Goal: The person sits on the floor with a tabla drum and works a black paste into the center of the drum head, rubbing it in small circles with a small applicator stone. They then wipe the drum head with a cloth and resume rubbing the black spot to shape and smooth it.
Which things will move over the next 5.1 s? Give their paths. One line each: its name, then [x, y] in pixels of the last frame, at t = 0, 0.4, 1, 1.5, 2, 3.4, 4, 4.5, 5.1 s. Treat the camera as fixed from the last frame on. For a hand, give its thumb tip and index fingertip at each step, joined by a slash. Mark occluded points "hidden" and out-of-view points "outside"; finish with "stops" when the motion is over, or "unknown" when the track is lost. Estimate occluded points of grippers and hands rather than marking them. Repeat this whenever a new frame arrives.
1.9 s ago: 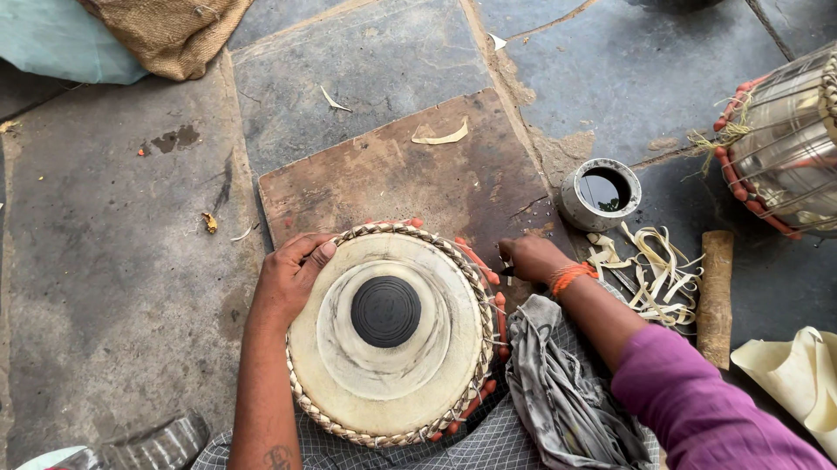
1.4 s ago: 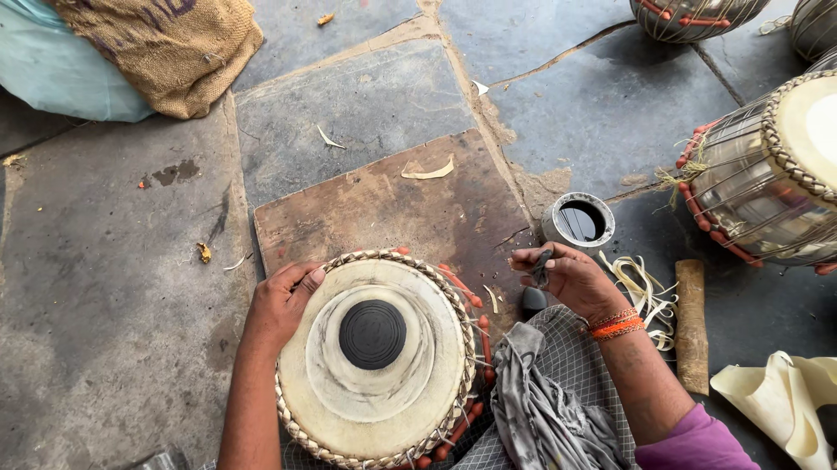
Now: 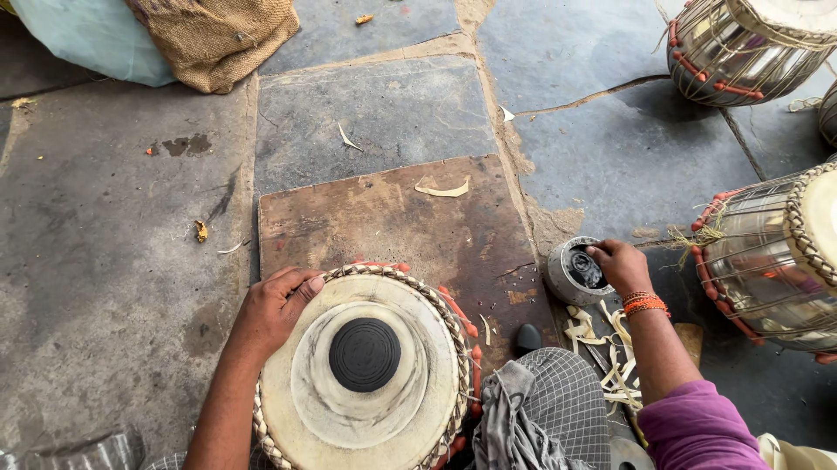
tabla drum with cream head and black center: [364, 371] [373, 373] [392, 363] [394, 364] [406, 365] [410, 369] [407, 369] stops
small flat dark applicator stone: [590, 251] [606, 248] [619, 232] [633, 230] [560, 237] [429, 306] [440, 312] [465, 389] [445, 299]
left hand: [321, 278]/[320, 273] [334, 270]/[329, 263] [403, 249]/[395, 238] [347, 294]/[331, 258] [380, 281]/[386, 245] [379, 269]/[383, 252] [377, 271]/[383, 251] [373, 266]/[374, 249] [365, 285]/[365, 252]
right hand: [574, 229]/[583, 233] [589, 226]/[595, 231] [593, 213]/[600, 210] [596, 229]/[601, 214] [542, 238]/[539, 227] [424, 318]/[417, 304] [438, 322]/[432, 309] [459, 392]/[457, 378] [432, 307]/[432, 293]

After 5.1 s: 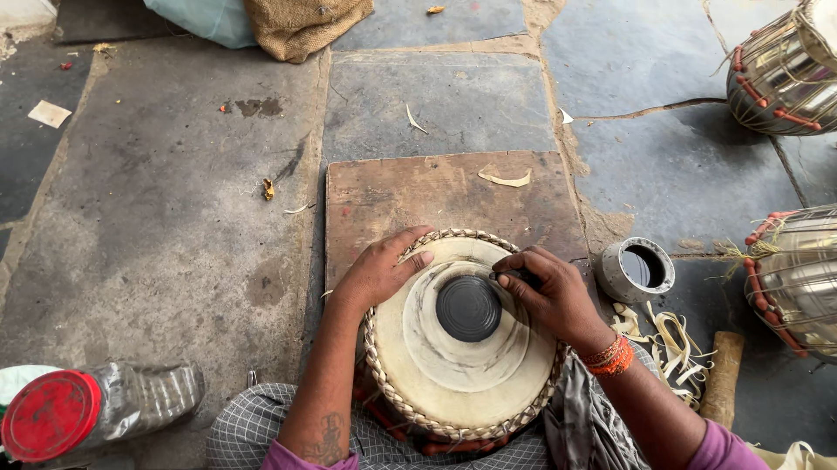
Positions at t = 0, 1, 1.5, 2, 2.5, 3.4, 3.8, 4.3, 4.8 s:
tabla drum with cream head and black center: [462, 337] [446, 336] [423, 338] [448, 333] [465, 328] [469, 330] stops
small flat dark applicator stone: [514, 275] [585, 297] [633, 258] [677, 251] [485, 262] [495, 280] [507, 339] [500, 279] [506, 353]
left hand: [437, 254]/[433, 226] [397, 247]/[392, 240] [339, 297]/[327, 290] [364, 279]/[342, 260] [422, 246]/[418, 225] [421, 245]/[420, 228] [410, 243]/[401, 238] [433, 254]/[426, 227] [424, 251]/[416, 232]
right hand: [501, 281]/[500, 269] [583, 306]/[581, 289] [619, 258]/[622, 245] [650, 245]/[651, 232] [479, 266]/[475, 253] [492, 284]/[487, 272] [497, 337]/[496, 324] [490, 286]/[485, 274] [498, 352]/[496, 338]

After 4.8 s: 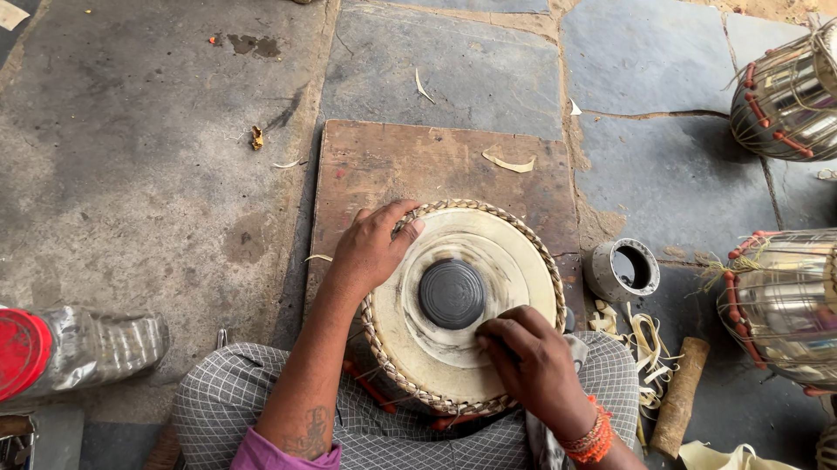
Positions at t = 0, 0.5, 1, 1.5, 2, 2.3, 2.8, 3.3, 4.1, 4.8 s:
small flat dark applicator stone: [494, 338] [493, 269] [495, 289] [513, 297] [475, 279] [482, 287] [497, 365] [510, 286] [521, 319] [499, 297]
left hand: [421, 226]/[414, 205] [425, 229]/[419, 198] [415, 223]/[414, 208] [399, 220]/[376, 207] [424, 230]/[421, 205] [424, 229]/[422, 207] [416, 224]/[412, 207] [422, 242]/[409, 198] [402, 224]/[386, 210] [419, 238]/[398, 210]
right hand: [486, 337]/[486, 322] [480, 275]/[478, 262] [486, 295]/[483, 280] [499, 302]/[500, 290] [470, 285]/[463, 271] [478, 294]/[469, 277] [490, 358]/[489, 344] [495, 289]/[494, 275] [503, 318]/[506, 308] [494, 302]/[489, 286]

